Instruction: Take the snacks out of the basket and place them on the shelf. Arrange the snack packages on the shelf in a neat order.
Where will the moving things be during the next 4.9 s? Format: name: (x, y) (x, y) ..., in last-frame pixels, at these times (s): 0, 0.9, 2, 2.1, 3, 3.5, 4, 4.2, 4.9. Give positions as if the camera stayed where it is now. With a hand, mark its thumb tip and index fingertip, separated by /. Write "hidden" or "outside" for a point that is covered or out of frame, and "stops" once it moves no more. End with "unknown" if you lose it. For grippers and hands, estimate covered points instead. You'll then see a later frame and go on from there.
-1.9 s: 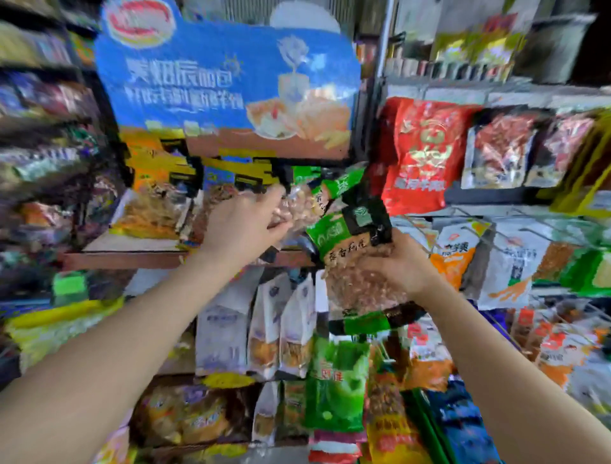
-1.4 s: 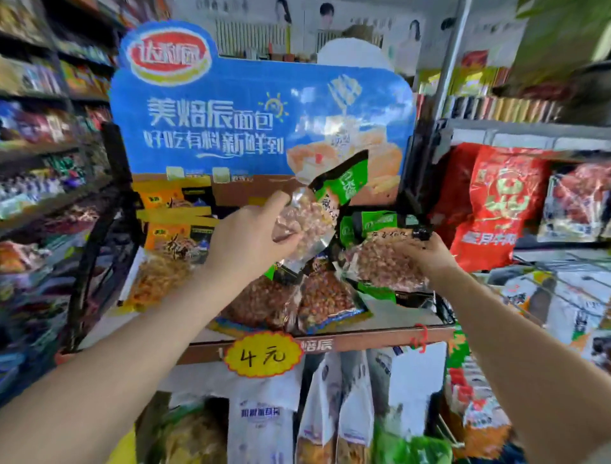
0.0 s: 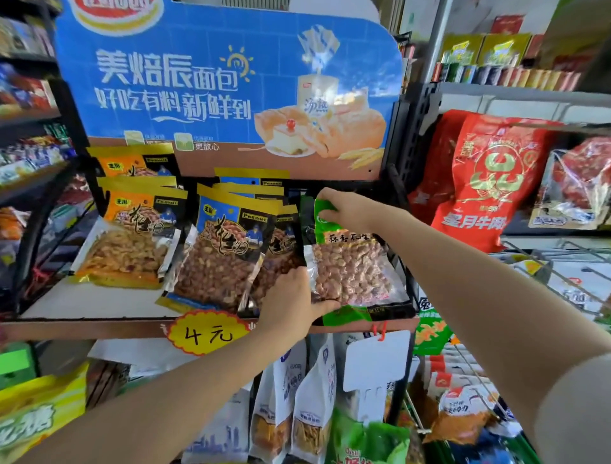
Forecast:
green-label peanut bag: (353, 265) (357, 253) (360, 245) stops
left hand: (340, 296)/(309, 286) (340, 280)/(309, 259) (483, 428)/(485, 409) outside outside outside outside outside outside
right hand: (318, 213)/(317, 206) (317, 211)/(322, 198) (506, 345)/(503, 336) (568, 450)/(562, 448) outside outside outside outside outside

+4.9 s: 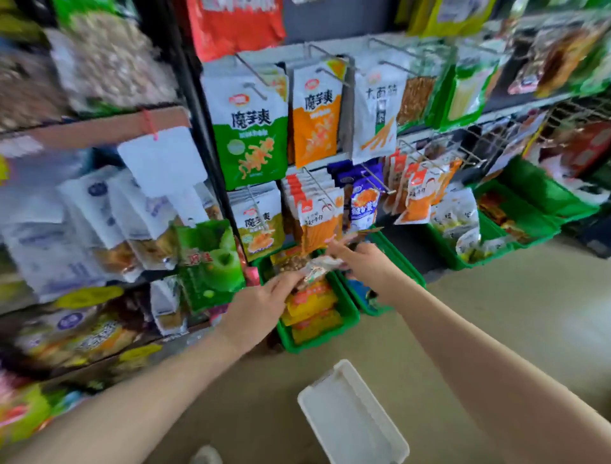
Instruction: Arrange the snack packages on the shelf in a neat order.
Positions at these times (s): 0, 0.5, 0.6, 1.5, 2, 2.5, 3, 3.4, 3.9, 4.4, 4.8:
orange peanut bag: (310, 268) outside outside outside outside outside outside outside outside outside outside
blue peanut bag: (54, 93) (54, 93) (54, 93) (54, 93) (54, 93) (54, 93) (54, 93) (54, 93) (54, 93) (72, 102) (58, 96)
left hand: (287, 303)/(299, 275) outside outside outside outside outside outside outside outside outside outside
right hand: (326, 235)/(335, 257) outside outside outside outside outside outside outside outside outside/(7, 16) (2, 29)/(6, 48)

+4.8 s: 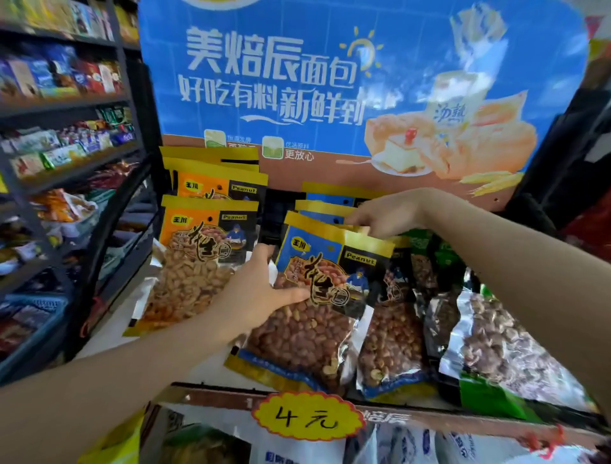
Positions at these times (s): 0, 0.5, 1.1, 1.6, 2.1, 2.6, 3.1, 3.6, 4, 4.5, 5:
blue peanut bag: (313, 306) (334, 308) (323, 312) (321, 314) (319, 315) (318, 286) (334, 313) (341, 313) (340, 314) (341, 288) (346, 290)
blue peanut bag: (393, 320) (389, 235) (334, 219) (345, 224) (351, 224) (336, 221) (336, 221) (336, 221) (330, 218) (320, 210) (322, 206)
blue peanut bag: (334, 194) (333, 194) (323, 192) (335, 194) (335, 189) (344, 161) (345, 156) stops
left hand: (311, 286)/(277, 243) (325, 277)/(309, 260) (321, 270)/(295, 249) (331, 277)/(302, 252) (319, 284)/(317, 263) (320, 246)/(289, 220) (292, 252)/(295, 256) (303, 239)/(299, 242) (299, 229)/(312, 239) (326, 330)/(288, 250) (326, 332)/(306, 266)
right hand: (363, 238)/(350, 249) (349, 220)/(367, 218) (318, 217)/(351, 202) (370, 196)/(396, 190) (358, 213)/(367, 218) (375, 164)/(381, 171) (374, 209)/(372, 197) (354, 192)/(341, 171) (336, 221)/(343, 220) (332, 219)/(336, 215) (339, 199)/(336, 194)

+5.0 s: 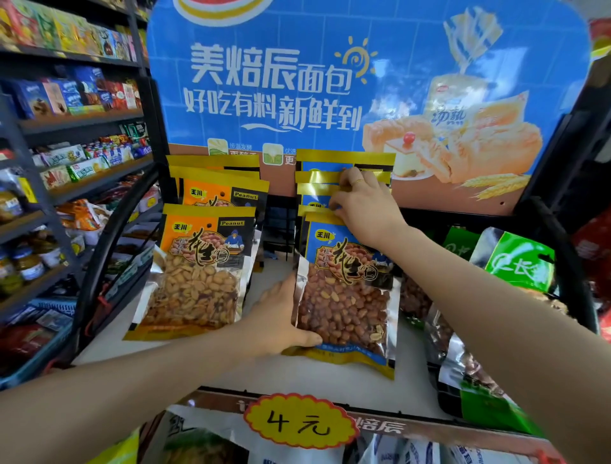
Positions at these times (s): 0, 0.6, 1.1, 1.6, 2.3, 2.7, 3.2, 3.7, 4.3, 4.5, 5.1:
green-label peanut bag: (501, 335) (501, 335) (501, 335) (501, 335) (501, 335) (535, 342) (540, 341) (515, 334) (497, 332) (496, 332) (488, 330)
green-label peanut bag: (442, 325) (442, 325) (442, 325) (442, 325) (442, 325) (442, 325) hidden hidden hidden hidden (427, 306)
blue peanut bag: (346, 295) (346, 281) (340, 281) (339, 296) (344, 289) stops
blue peanut bag: (320, 210) (346, 208) stops
green-label peanut bag: hidden hidden (459, 247) (459, 247) (459, 247) (459, 247) hidden hidden hidden hidden (471, 226)
green-label peanut bag: (415, 297) (415, 297) (415, 297) (415, 297) (415, 297) (415, 297) (415, 297) hidden hidden hidden (468, 236)
left hand: (324, 338)/(306, 270) (328, 325)/(301, 261) (325, 330)/(305, 279) (346, 312)/(285, 247) (345, 303)/(309, 231) (405, 323)/(401, 288) (468, 304)/(418, 284) (443, 307)/(438, 262) (450, 255)/(435, 238) (448, 265)/(426, 247) (458, 286)/(431, 255)
right hand: (338, 204)/(336, 199) (338, 195)/(341, 181) (331, 209)/(327, 203) (357, 181)/(344, 158) (368, 175)/(367, 162) (510, 237)/(490, 239) (464, 251)/(474, 256) (439, 222)/(439, 234) (449, 240)/(441, 249) (451, 241)/(461, 241) (454, 213)/(452, 209)

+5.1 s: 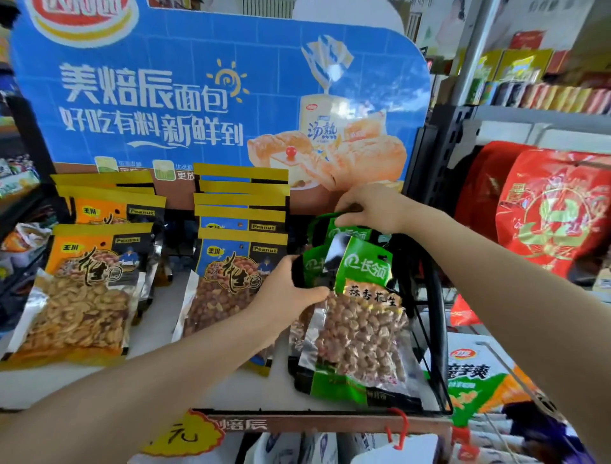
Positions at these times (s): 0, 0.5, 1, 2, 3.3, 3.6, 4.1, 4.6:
green-label peanut bag: (310, 306) (308, 306) hidden hidden (342, 246) (298, 297) stops
green-label peanut bag: (351, 230) (344, 216) (335, 216) (340, 219) (336, 210) (328, 214) (337, 218) (337, 218)
green-label peanut bag: (346, 239) (344, 230) (345, 233) (330, 235) (349, 228) (334, 230) (324, 236) (324, 236)
left hand: (332, 286)/(314, 259) (324, 292)/(306, 259) (326, 311)/(305, 275) (321, 316)/(310, 268) (321, 231)/(311, 244) (312, 221)/(299, 239) (290, 325)/(289, 324) (282, 314)/(276, 300)
right hand: (334, 219)/(336, 215) (346, 265)/(340, 242) (354, 228)/(349, 216) (339, 258)/(337, 262) (354, 215)/(354, 216) (343, 224)/(339, 215) (337, 259)/(347, 260) (338, 252)/(345, 258)

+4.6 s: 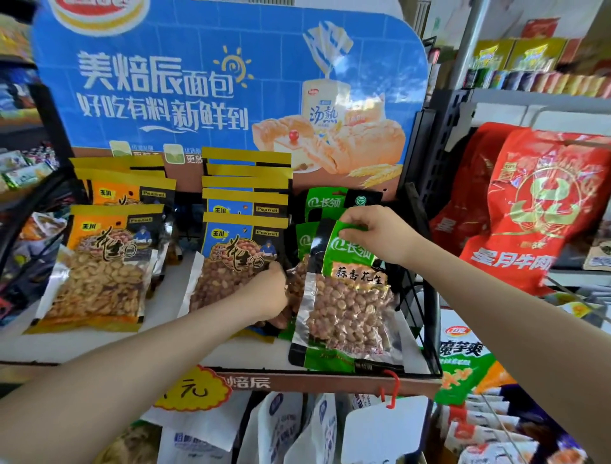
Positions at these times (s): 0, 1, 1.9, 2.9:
green-label peanut bag: (348, 301) (347, 304) (319, 289) (319, 289)
green-label peanut bag: (300, 279) (319, 236) hidden hidden
green-label peanut bag: (339, 200) (331, 201) (296, 201) (296, 201)
green-label peanut bag: (325, 216) (331, 219) (297, 226) (297, 226)
left hand: (286, 291)/(280, 278) (307, 299)/(284, 303) (98, 317)/(72, 249) (90, 322)/(76, 247)
right hand: (338, 231)/(345, 237) (352, 214)/(353, 212) (154, 209)/(175, 211) (149, 215)/(168, 200)

